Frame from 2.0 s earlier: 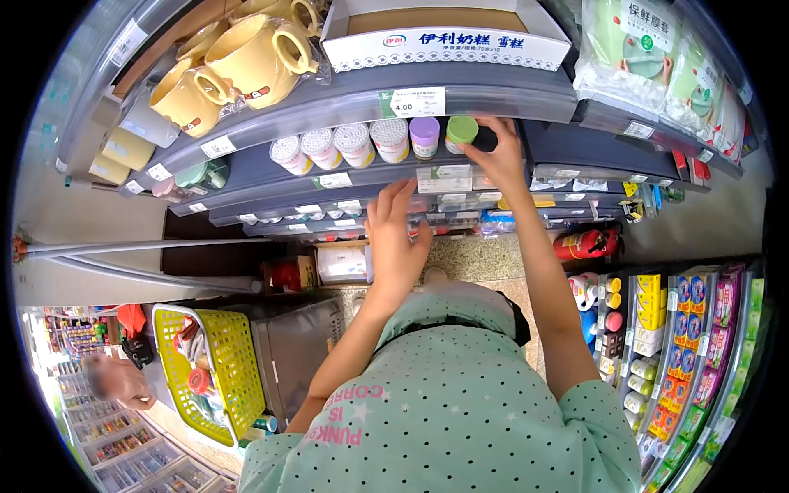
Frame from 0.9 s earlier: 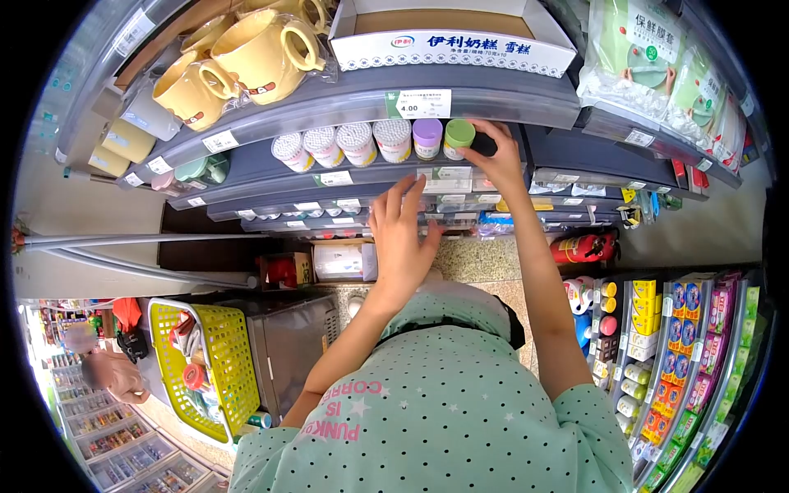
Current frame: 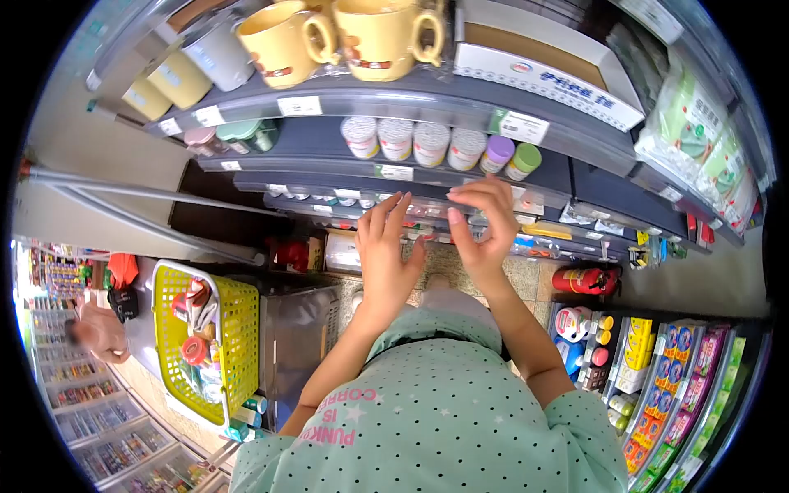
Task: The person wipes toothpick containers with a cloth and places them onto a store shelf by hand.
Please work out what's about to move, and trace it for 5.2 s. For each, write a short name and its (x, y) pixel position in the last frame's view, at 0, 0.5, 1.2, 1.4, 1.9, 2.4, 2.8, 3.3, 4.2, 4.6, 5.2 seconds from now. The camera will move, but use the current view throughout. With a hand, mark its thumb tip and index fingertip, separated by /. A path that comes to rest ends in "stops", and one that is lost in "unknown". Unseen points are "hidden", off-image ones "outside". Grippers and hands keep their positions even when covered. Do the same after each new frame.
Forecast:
gray cloth with red trim: (202, 308) (202, 308) (202, 308) (202, 308) (194, 309) (187, 325) (195, 334) (206, 337) (207, 340) (203, 344) (198, 326)
cream-lidded toothpick container: hidden hidden hidden hidden hidden (201, 292) (201, 292) (201, 292) (201, 292) (204, 289) (166, 323)
left hand: (415, 240)/(409, 197) (293, 267)/(288, 272) (187, 344)/(174, 335) (193, 346)/(182, 341) (208, 337)/(200, 331) (194, 350)/(173, 327) (201, 354)/(184, 344) (211, 356)/(192, 347) (209, 300)/(199, 279) (212, 298)/(201, 278) (182, 327)/(164, 314)
right hand: (449, 209)/(452, 198) (283, 258)/(293, 261) (207, 328)/(170, 311) (209, 325)/(172, 315) (199, 315)/(188, 312) (194, 339)/(183, 337) (199, 342)/(172, 334) (207, 343)/(188, 343) (210, 347)/(194, 349) (206, 353)/(193, 355) (196, 339)/(186, 326)

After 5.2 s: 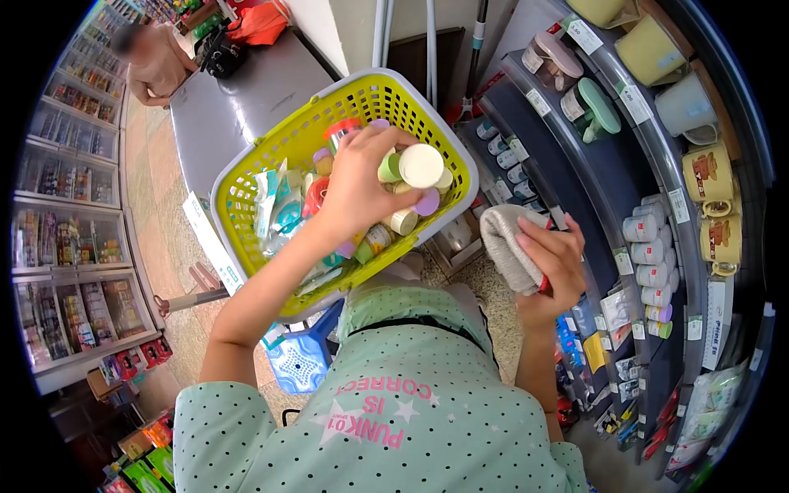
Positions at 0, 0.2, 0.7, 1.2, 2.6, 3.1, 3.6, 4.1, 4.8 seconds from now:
gray cloth with red trim: (513, 246) (519, 244) (473, 219) (443, 221) (470, 219) (442, 256) (460, 211) (486, 222) (477, 243)
cream-lidded toothpick container: (418, 168) (432, 202) (437, 210) (421, 214) (433, 216) (432, 211) (430, 208) (448, 213) (443, 207)
left hand: (419, 190)/(415, 150) (427, 230)/(429, 183) (436, 237)/(437, 191) (426, 228)/(432, 193) (429, 237)/(428, 194) (425, 232)/(423, 194) (431, 232)/(428, 191) (440, 235)/(434, 200) (430, 231)/(430, 192)
right hand: (501, 259)/(513, 236) (506, 265)/(516, 232) (465, 239)/(460, 213) (439, 251)/(432, 239) (477, 239)/(461, 222) (449, 279)/(434, 265) (468, 233)/(453, 214) (493, 241)/(481, 219) (473, 260)/(460, 248)

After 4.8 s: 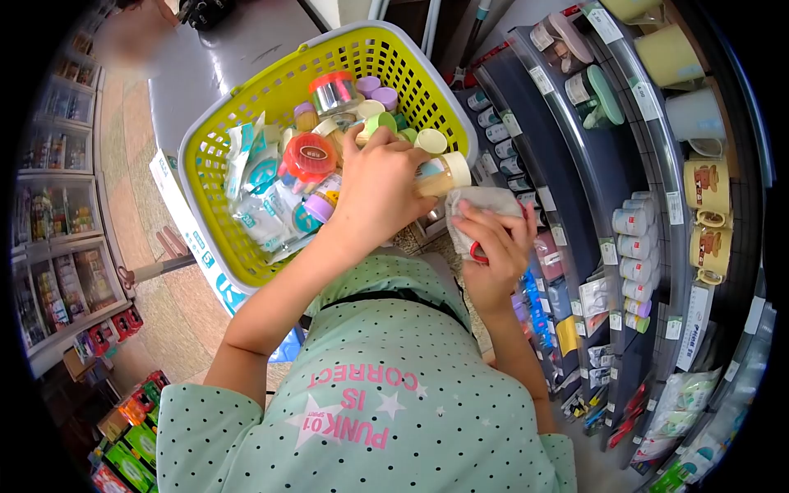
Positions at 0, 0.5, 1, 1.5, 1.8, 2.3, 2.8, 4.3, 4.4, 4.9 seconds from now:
gray cloth with red trim: (481, 218) (521, 203) (525, 210) (555, 217) (538, 231) (541, 234) (515, 212) (498, 220) (496, 232) (494, 180)
cream-lidded toothpick container: (441, 175) (451, 196) (459, 239) (489, 200) (487, 174) (481, 157) (473, 172) (445, 181) stops
left hand: (422, 200)/(426, 157) (424, 204)/(439, 178) (440, 226)/(463, 195) (481, 227)/(479, 159) (484, 213)/(466, 155) (475, 200)/(460, 148) (482, 223)/(469, 115) (446, 223)/(419, 126) (446, 222)/(414, 125) (442, 213)/(437, 134)
right hand: (467, 235)/(456, 222) (508, 217)/(512, 197) (523, 242)/(520, 239) (531, 232)/(558, 211) (518, 240)/(545, 221) (528, 247)/(550, 229) (500, 210)/(519, 190) (502, 239)/(478, 227) (503, 248)/(483, 239) (488, 202)/(470, 177)

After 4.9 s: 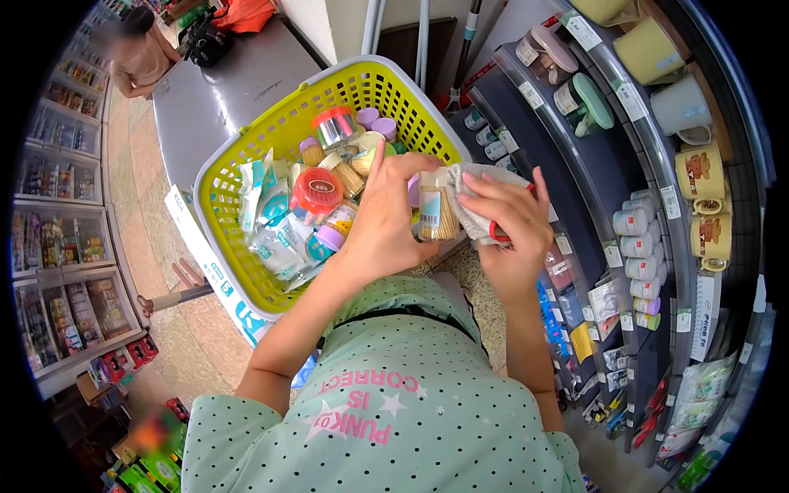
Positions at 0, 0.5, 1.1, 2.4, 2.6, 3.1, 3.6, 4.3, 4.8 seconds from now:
gray cloth with red trim: (486, 200) (469, 247) (469, 202) (493, 233) (476, 203) (468, 207) (490, 204) (475, 236) (482, 248)
left hand: (442, 235)/(430, 164) (428, 237)/(428, 168) (437, 239)/(405, 168) (428, 231)/(416, 168) (424, 233)/(420, 171) (425, 235)/(414, 164) (425, 239)/(426, 169) (429, 237)/(432, 171) (427, 242)/(413, 173)
right hand: (483, 221)/(463, 200) (475, 256)/(458, 246) (467, 217)/(452, 202) (492, 241)/(484, 228) (479, 213)/(465, 198) (470, 218)/(454, 206) (488, 212)/(479, 199) (474, 252)/(452, 244) (484, 259)/(470, 253)

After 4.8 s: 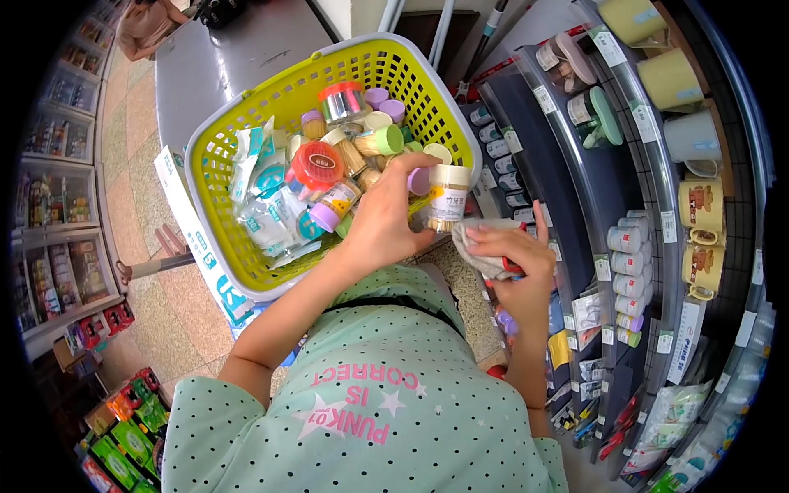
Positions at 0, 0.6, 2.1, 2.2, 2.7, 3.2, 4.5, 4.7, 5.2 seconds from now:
gray cloth with red trim: (486, 246) (479, 185) (487, 228) (491, 244) (480, 196) (502, 226) (502, 233) (516, 236) (531, 228)
left hand: (428, 232)/(425, 159) (427, 232)/(427, 159) (436, 232)/(425, 158) (434, 236)/(429, 162) (437, 234)/(438, 158) (440, 233)/(440, 160) (421, 217)/(464, 189) (424, 215)/(463, 191) (444, 209)/(450, 161)
right hand: (485, 258)/(474, 250) (484, 205)/(464, 185) (492, 243)/(472, 230) (503, 255)/(479, 243) (484, 216)/(463, 201) (509, 239)/(491, 226) (501, 246)/(496, 226) (509, 243)/(510, 225) (523, 236)/(529, 216)

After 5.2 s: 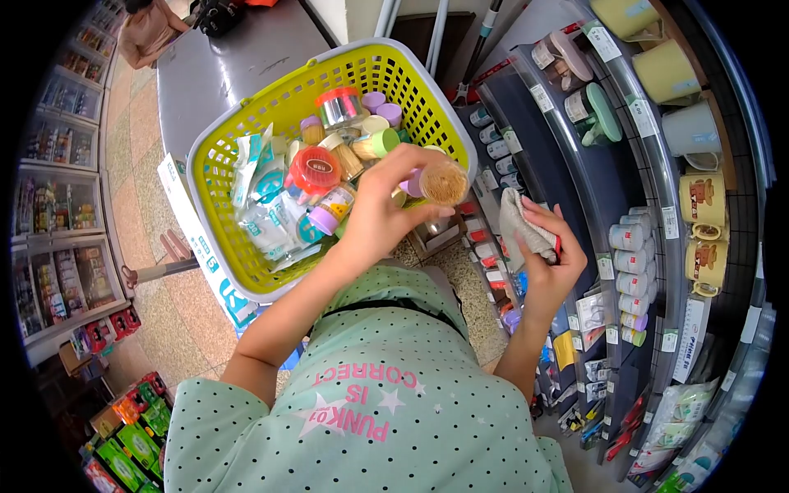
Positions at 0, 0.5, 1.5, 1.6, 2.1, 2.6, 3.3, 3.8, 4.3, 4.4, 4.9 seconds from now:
gray cloth with red trim: (525, 227) (521, 228) (483, 196) (477, 201) (499, 210) (515, 199) (457, 168) (433, 148) stops
cream-lidded toothpick container: (441, 184) (418, 164) (434, 200) (431, 201) (445, 205) (447, 206) (394, 170) (406, 175) (499, 215) (527, 231) (603, 295)
left hand: (438, 210)/(442, 162) (422, 174)/(415, 143) (440, 220)/(438, 182) (437, 218)/(437, 181) (442, 227)/(446, 186) (445, 229)/(444, 185) (410, 192)/(389, 156) (390, 176)/(388, 145) (467, 205)/(435, 129) (483, 240)/(499, 168) (572, 300)/(606, 273)
right hand: (518, 235)/(523, 215) (513, 233)/(519, 213) (467, 214)/(451, 208) (462, 219)/(447, 215) (497, 243)/(477, 249) (517, 220)/(492, 211) (435, 196)/(429, 181) (422, 229)/(464, 170) (491, 243)/(524, 201) (514, 253)/(547, 212) (596, 316)/(634, 281)

